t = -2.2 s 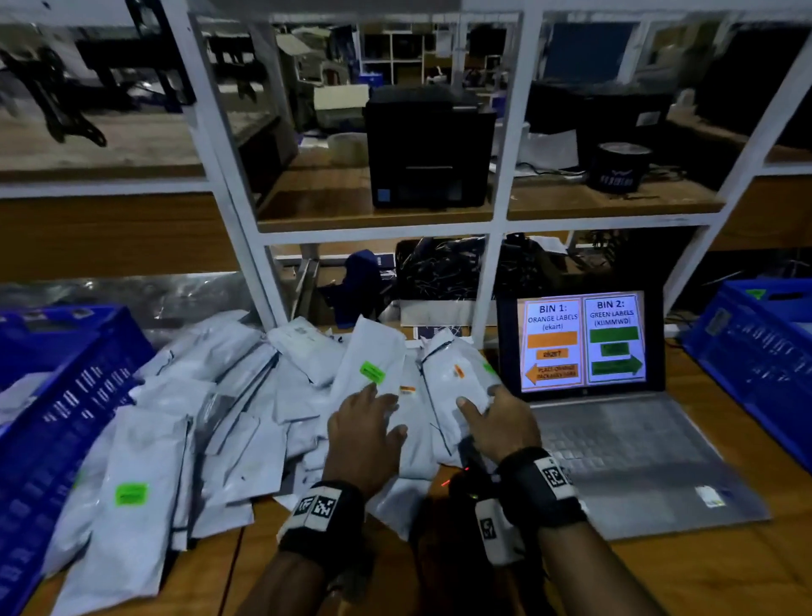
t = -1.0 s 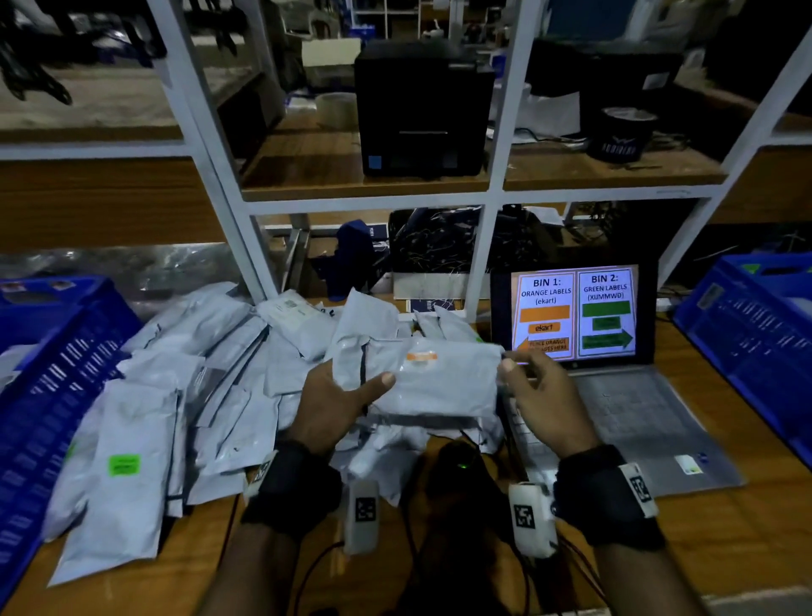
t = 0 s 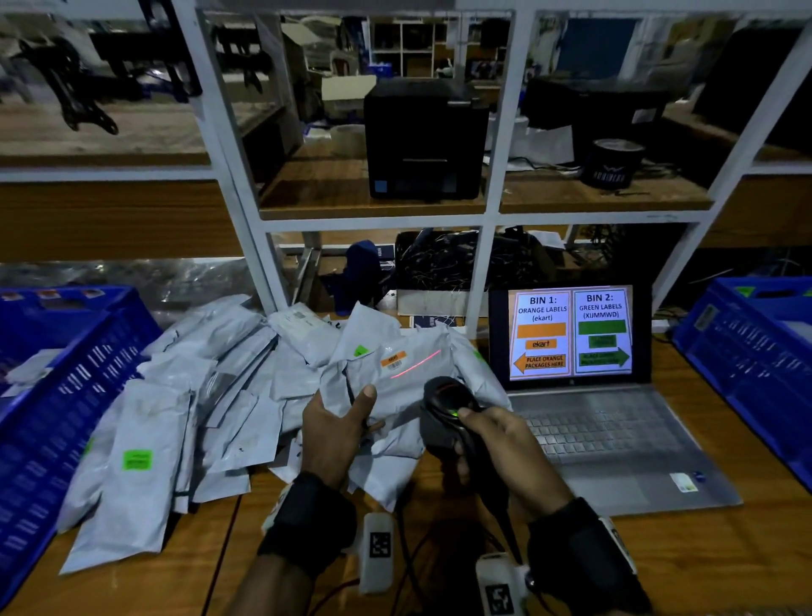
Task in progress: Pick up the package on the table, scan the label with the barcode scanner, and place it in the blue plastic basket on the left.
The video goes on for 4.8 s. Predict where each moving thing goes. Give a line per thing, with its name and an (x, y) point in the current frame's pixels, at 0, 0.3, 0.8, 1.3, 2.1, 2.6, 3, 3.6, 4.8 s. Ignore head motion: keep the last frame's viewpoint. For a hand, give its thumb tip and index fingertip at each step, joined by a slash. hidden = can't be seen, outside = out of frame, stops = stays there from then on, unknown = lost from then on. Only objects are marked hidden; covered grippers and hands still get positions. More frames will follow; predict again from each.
white package with orange label: (400, 373) (402, 373) (403, 377) (406, 375) (405, 372) (401, 372) (399, 379) (362, 422) (44, 334)
black barcode scanner: (457, 422) (441, 418) (438, 411) (437, 404) (443, 401) (470, 450) (459, 467) (438, 483) (438, 483)
left hand: (370, 391)/(366, 382) (373, 390)/(364, 374) (377, 392)/(367, 373) (379, 385)/(367, 368) (378, 380)/(368, 363) (373, 383)/(365, 367) (365, 388)/(356, 371) (306, 442)/(297, 410) outside
right hand: (459, 412)/(465, 434) (439, 407)/(451, 437) (437, 403)/(444, 423) (437, 397)/(442, 417) (442, 395)/(450, 415) (468, 466)/(477, 461) (468, 486)/(461, 475) (425, 447)/(452, 388) outside/(38, 315)

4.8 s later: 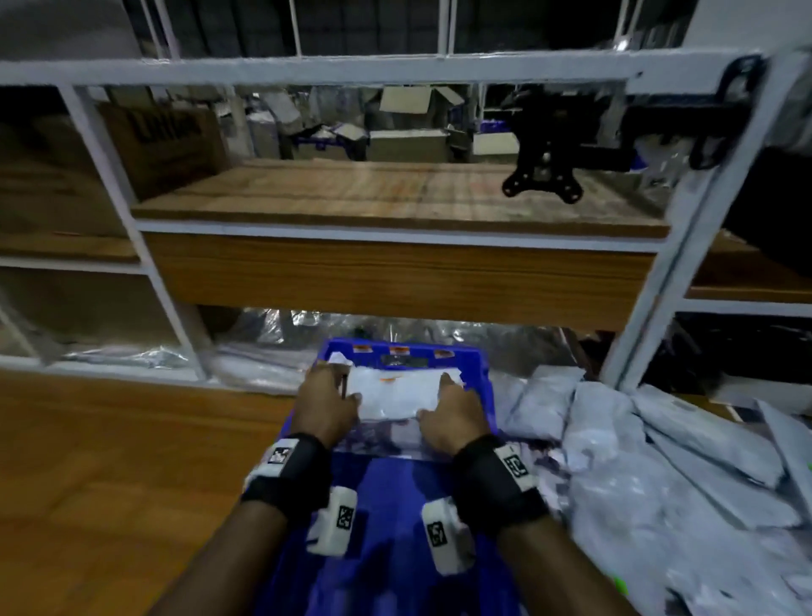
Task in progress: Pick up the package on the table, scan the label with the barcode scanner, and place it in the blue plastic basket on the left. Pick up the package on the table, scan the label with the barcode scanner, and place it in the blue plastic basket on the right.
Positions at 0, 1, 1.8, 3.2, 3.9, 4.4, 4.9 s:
white package with orange label: (398, 392) (400, 421) (397, 418) (426, 436) stops
flat white package with green label: hidden hidden hidden (634, 586) (810, 571) outside outside
left hand: (358, 402)/(351, 384) (360, 442)/(364, 407) (369, 452)/(373, 410) (629, 578)/(571, 510) (765, 538)/(746, 523) outside/(746, 510) outside
right hand: (420, 411)/(441, 381) (437, 430)/(461, 413) (408, 436)/(434, 413) (725, 567)/(707, 532) outside outside outside

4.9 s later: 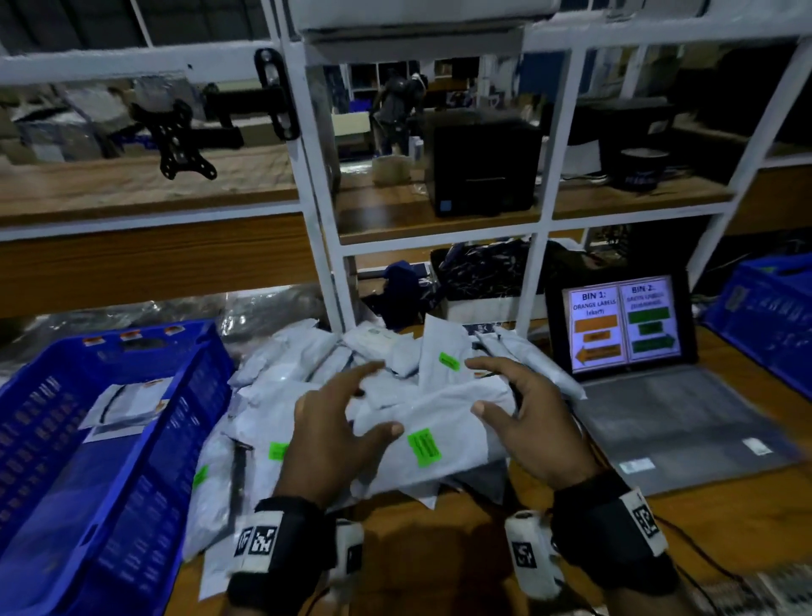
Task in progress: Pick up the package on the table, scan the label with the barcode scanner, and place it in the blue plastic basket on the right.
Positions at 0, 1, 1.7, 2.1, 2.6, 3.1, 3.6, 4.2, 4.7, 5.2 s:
flat white package with green label: (425, 438) (485, 405) (458, 390) (458, 395) (458, 394) (460, 391) (459, 388) (460, 388) (462, 389) (452, 385)
black barcode scanner: (563, 467) (559, 465) (534, 418) (519, 426) (510, 422) (506, 418) (502, 414) (502, 413) (501, 414) (533, 417)
left hand: (400, 426)/(380, 362) (476, 422)/(460, 409) (459, 416)/(450, 399) (460, 421)/(451, 402) (459, 420)/(451, 401) (461, 415)/(455, 397) (463, 412)/(456, 396) (464, 413)/(457, 395) (463, 419)/(459, 394) (448, 414)/(441, 391)
right hand: (475, 405)/(466, 364) (560, 470)/(571, 471) (535, 412)/(544, 431) (523, 420)/(525, 435) (514, 416)/(519, 431) (507, 410)/(513, 424) (504, 406)/(511, 422) (502, 405)/(514, 422) (502, 405)/(510, 422) (527, 410)/(541, 428)

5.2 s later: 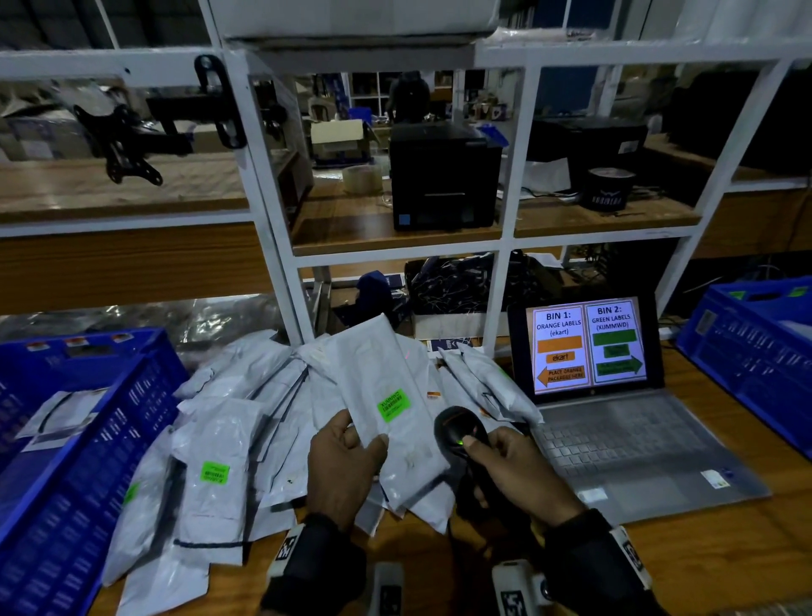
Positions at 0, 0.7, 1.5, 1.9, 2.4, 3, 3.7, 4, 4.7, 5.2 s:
flat white package with green label: (390, 409) (386, 419) (550, 399) (746, 410) outside (775, 333) (697, 344) (694, 345) (702, 343) (756, 328)
black barcode scanner: (469, 446) (505, 503) (518, 513) stops
left hand: (382, 440)/(377, 415) (410, 459)/(400, 433) (630, 454)/(613, 423) outside/(774, 367) outside outside/(789, 307) (810, 340)/(786, 308) (810, 340)/(791, 306) (810, 341)/(781, 313) outside
right hand: (461, 439)/(477, 458) (519, 516)/(508, 500) (704, 479)/(739, 423) outside outside outside outside/(811, 310) outside/(798, 312) outside/(805, 311) outside

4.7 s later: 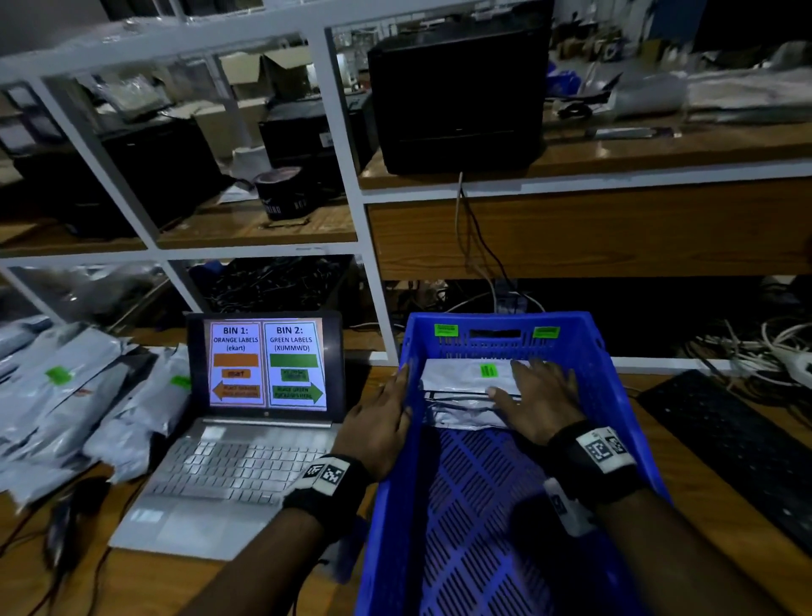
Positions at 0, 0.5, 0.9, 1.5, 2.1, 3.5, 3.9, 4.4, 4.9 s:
flat white package with green label: (476, 377) (517, 379) stops
puffy white package with green label: (162, 392) (162, 392) (162, 392) (168, 380) (170, 393) (51, 395) (48, 398) (53, 399) (55, 398)
black barcode scanner: (70, 518) (70, 518) (70, 518) (70, 518) (70, 518) (70, 518) (73, 502) (4, 441) outside
left hand: (409, 407)/(406, 364) (284, 469)/(294, 442) (36, 507)/(52, 482) outside outside outside outside outside outside
right hand: (488, 383)/(511, 362) (304, 403)/(332, 370) (58, 493)/(110, 461) (80, 413)/(124, 397) (95, 422)/(120, 411) (34, 446)/(34, 448) (53, 513)/(59, 509) outside outside

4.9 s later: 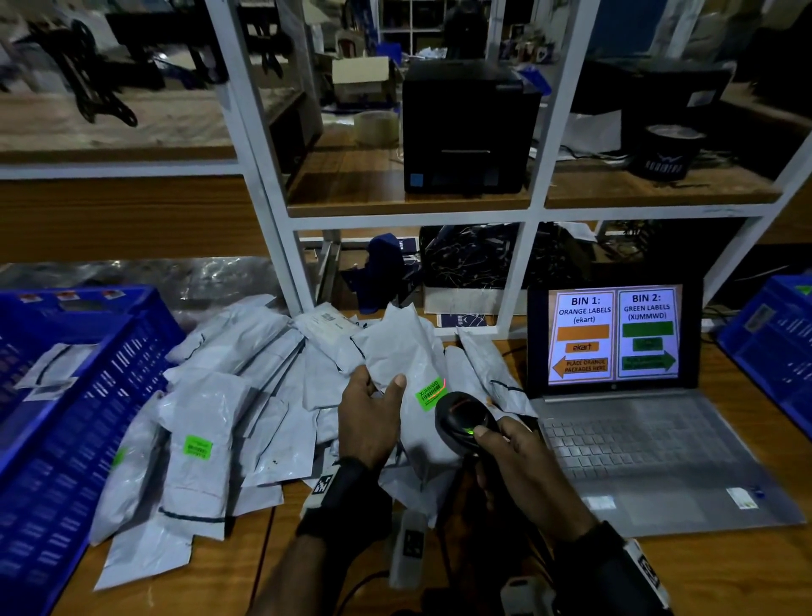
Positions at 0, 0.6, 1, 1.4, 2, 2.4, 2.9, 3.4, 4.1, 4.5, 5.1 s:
puffy white package with green label: (416, 387) (418, 388) (418, 391) (418, 392) (401, 392) (383, 397) (524, 415) outside outside outside outside
black barcode scanner: (473, 432) (473, 428) (469, 428) (471, 428) (507, 437) (489, 489) (503, 504) (503, 504) hidden hidden hidden
left hand: (400, 371)/(389, 384) (405, 372)/(396, 382) (404, 377)/(394, 388) (402, 378)/(394, 389) (379, 376)/(374, 380) (366, 383)/(352, 404) (503, 403)/(483, 380) outside/(804, 407) outside outside outside
right hand: (474, 430)/(484, 451) (472, 425)/(482, 445) (470, 427)/(476, 443) (471, 426)/(479, 444) (496, 446)/(511, 456) (496, 524)/(489, 500) (633, 495)/(633, 457) outside outside outside outside

